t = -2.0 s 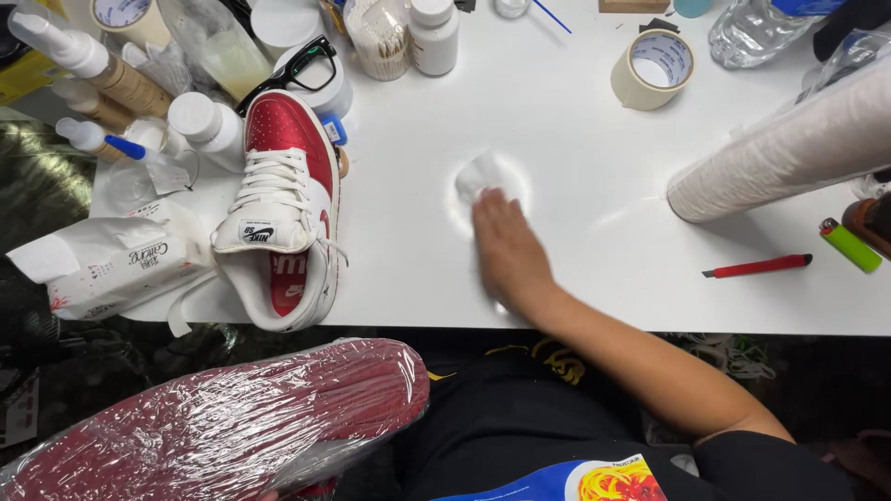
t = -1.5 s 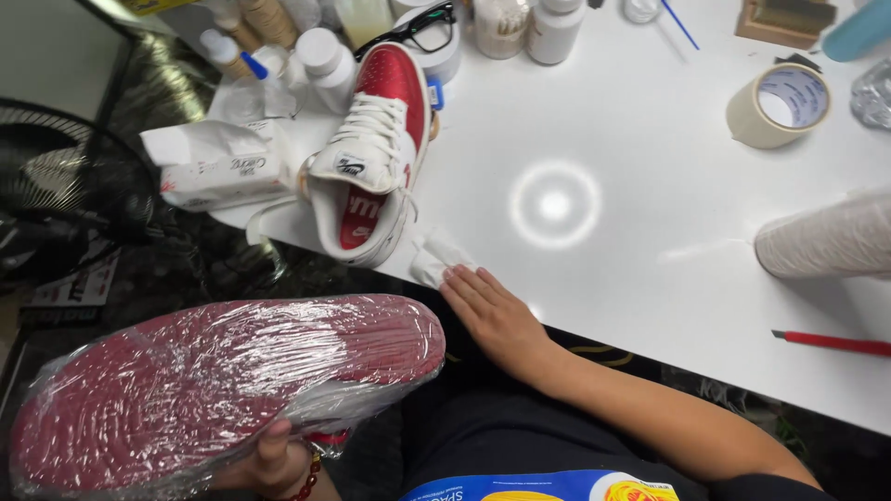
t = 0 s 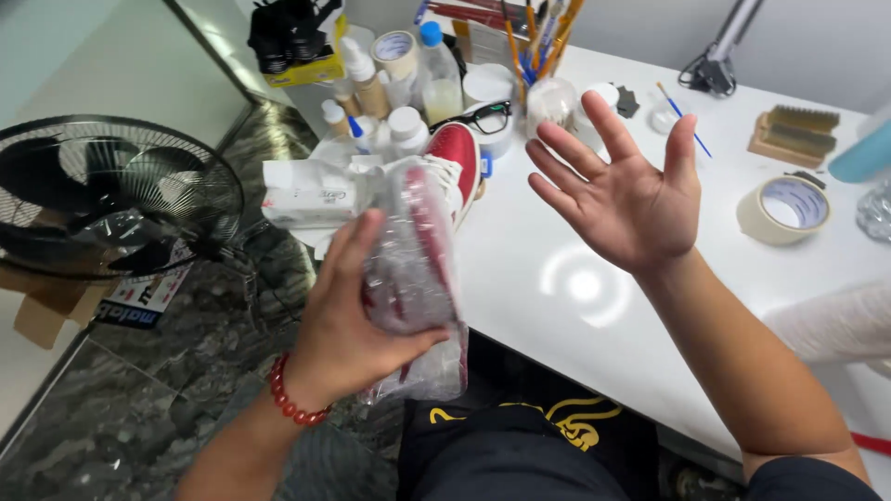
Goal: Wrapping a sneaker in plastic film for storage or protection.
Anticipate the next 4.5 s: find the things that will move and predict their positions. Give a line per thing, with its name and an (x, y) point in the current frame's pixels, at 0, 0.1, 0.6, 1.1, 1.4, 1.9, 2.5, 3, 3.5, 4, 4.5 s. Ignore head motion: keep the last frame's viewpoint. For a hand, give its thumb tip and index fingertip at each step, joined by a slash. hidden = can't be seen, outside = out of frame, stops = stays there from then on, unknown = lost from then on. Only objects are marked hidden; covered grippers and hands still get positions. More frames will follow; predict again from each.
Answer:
plastic-wrapped red and white sneaker with red laces: (415, 271) (470, 267) (600, 252) (558, 273) (575, 282) (620, 267) (620, 267) (620, 267) (620, 267) (620, 267) (584, 278)
roll of clear plastic film: (833, 323) (833, 323) outside outside (855, 202) outside outside outside outside outside outside
left hand: (441, 337)/(373, 210) (487, 320)/(470, 183) (611, 273)/(705, 175) (612, 276)/(632, 193) (642, 268)/(631, 202) (625, 227)/(612, 174) (650, 319)/(641, 219) (653, 217)/(620, 176) (615, 173)/(588, 163) (669, 248)/(636, 172) (634, 228)/(622, 205)
right hand: (697, 118)/(592, 100) (760, 158)/(649, 141) outside outside outside outside outside outside outside outside (856, 278)/outside

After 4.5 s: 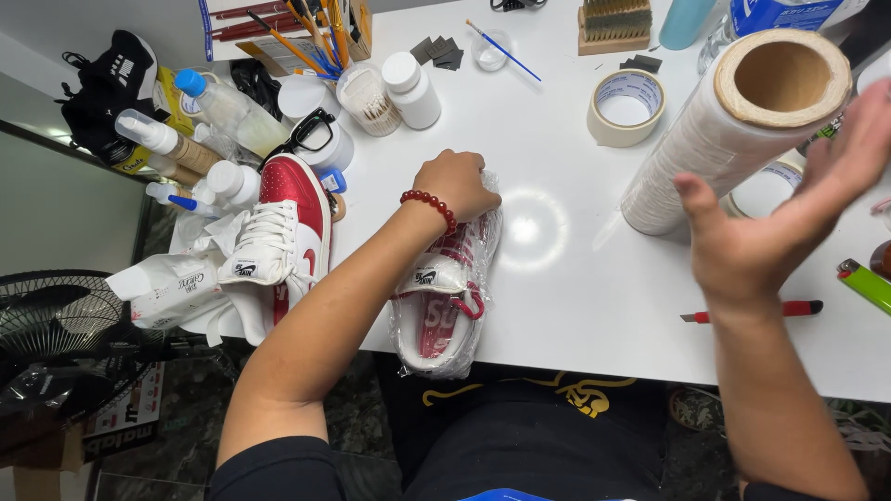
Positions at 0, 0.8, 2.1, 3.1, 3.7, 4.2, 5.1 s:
plastic-wrapped red and white sneaker with red laces: (452, 278) (444, 279) (484, 279) (410, 349) stops
roll of clear plastic film: (727, 136) (727, 136) (694, 35) (452, 192) (395, 234) (386, 290) (374, 286)
left hand: (490, 201)/(476, 177) (448, 184)/(451, 142) (472, 179)/(481, 152) (408, 244)/(383, 203) (324, 283)/(290, 222) (320, 322)/(283, 281) (216, 307)/(212, 202)
right hand: (677, 197)/(860, 145) (482, 277)/(474, 238) outside (500, 212)/(482, 86) (473, 140)/(469, 131) (452, 187)/(428, 141) (249, 76)/(323, 95)

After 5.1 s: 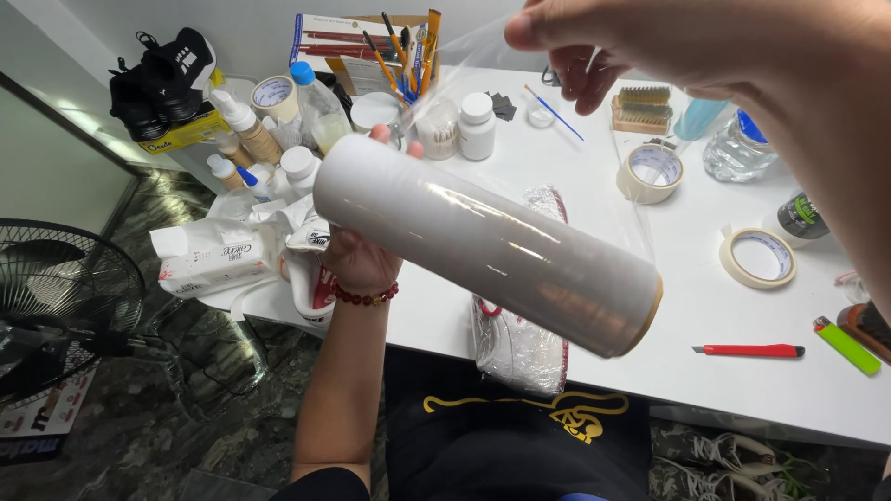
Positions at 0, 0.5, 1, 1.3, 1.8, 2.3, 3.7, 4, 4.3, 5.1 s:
plastic-wrapped red and white sneaker with red laces: (521, 327) (521, 327) (521, 327) (521, 327) (521, 327) (521, 327) (626, 283) (677, 288) (681, 295) (681, 278)
roll of clear plastic film: (487, 244) (420, 229) (377, 277) (292, 327) (206, 366) (269, 190) (376, 138) (441, 126) (482, 124) (416, 187)
left hand: (353, 232)/(363, 145) (356, 260)/(442, 210) (315, 292)/(395, 225) (206, 356)/(315, 258) (116, 405)/(227, 292) (172, 213)/(280, 156) (280, 174)/(323, 100) (364, 172)/(399, 91) (401, 142)/(491, 86) (328, 212)/(435, 130)

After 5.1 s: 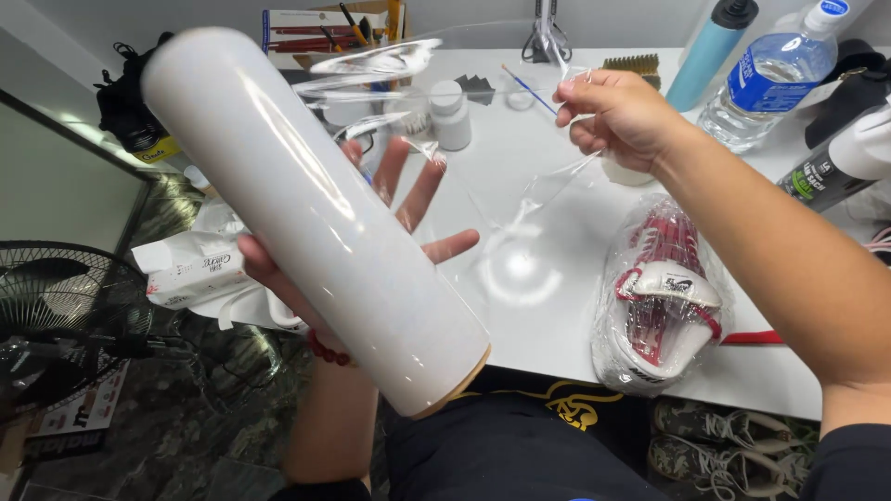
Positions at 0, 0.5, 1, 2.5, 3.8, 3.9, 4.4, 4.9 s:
plastic-wrapped red and white sneaker with red laces: (660, 292) (660, 292) (660, 292) (660, 292) (660, 292) (660, 292) (660, 285) (694, 285)
roll of clear plastic film: (317, 223) (423, 384) (456, 383) (508, 388) (493, 388) stops
left hand: (237, 248)/(355, 146) (386, 399)/(423, 344) (420, 420)/(439, 383) (441, 414)/(429, 354) (486, 169)/(485, 150) (488, 166)/(486, 147) (503, 217)/(504, 180) (502, 218)/(496, 177)
right hand: (564, 90)/(562, 103) (491, 135)/(507, 142) (463, 148)/(481, 156) (517, 137)/(540, 138) (654, 162)/(668, 138) (740, 231)/(762, 194) (690, 359)/(688, 337) (727, 364)/(712, 331)

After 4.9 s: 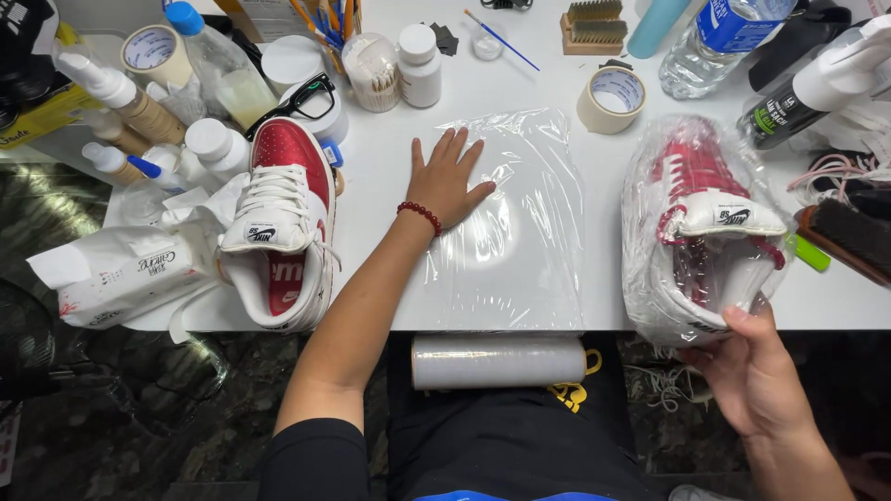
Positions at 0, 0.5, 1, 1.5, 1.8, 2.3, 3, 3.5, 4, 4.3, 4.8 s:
plastic-wrapped red and white sneaker with red laces: (703, 231) (586, 221) (505, 220) (504, 218) (513, 220) (500, 235) (506, 241) stops
roll of clear plastic film: (498, 360) (498, 360) (498, 360) (498, 360) (498, 360) (498, 360) (498, 360) (498, 360) (512, 389) (532, 406) (567, 379)
left hand: (491, 186)/(479, 143) (477, 154)/(473, 132) (456, 156)/(463, 132) (458, 158)/(460, 128) (458, 159)/(461, 127) (460, 150)/(459, 122) (446, 125)/(445, 110) (431, 385)/(403, 352) (444, 421)/(414, 376) (443, 444)/(404, 395) (450, 431)/(385, 360)
right hand: (741, 303)/(711, 275) (636, 268)/(667, 232) (504, 313)/(555, 218) (518, 315)/(568, 252) (521, 310)/(568, 259) (506, 339)/(557, 275) (555, 123)/(548, 108) (606, 370)/(610, 348) (599, 404)/(594, 395) (643, 436)/(634, 421) (673, 427)/(672, 382)

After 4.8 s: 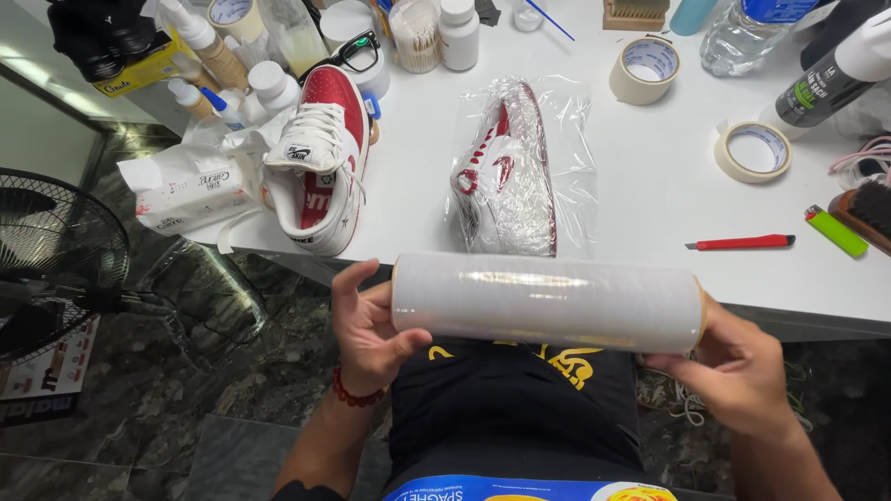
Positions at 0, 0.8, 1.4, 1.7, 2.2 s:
roll of clear plastic film: (546, 302) (533, 159) (548, 143) (545, 151) (549, 141)
left hand: (432, 332)/(381, 260) (381, 145)/(375, 108) (409, 123)/(363, 55) (382, 112)/(384, 73) (409, 172)/(352, 40)
right hand: (651, 365)/(652, 320) (669, 180)/(642, 163) (741, 132)/(678, 151) (697, 180)/(680, 170) (689, 186)/(690, 148)

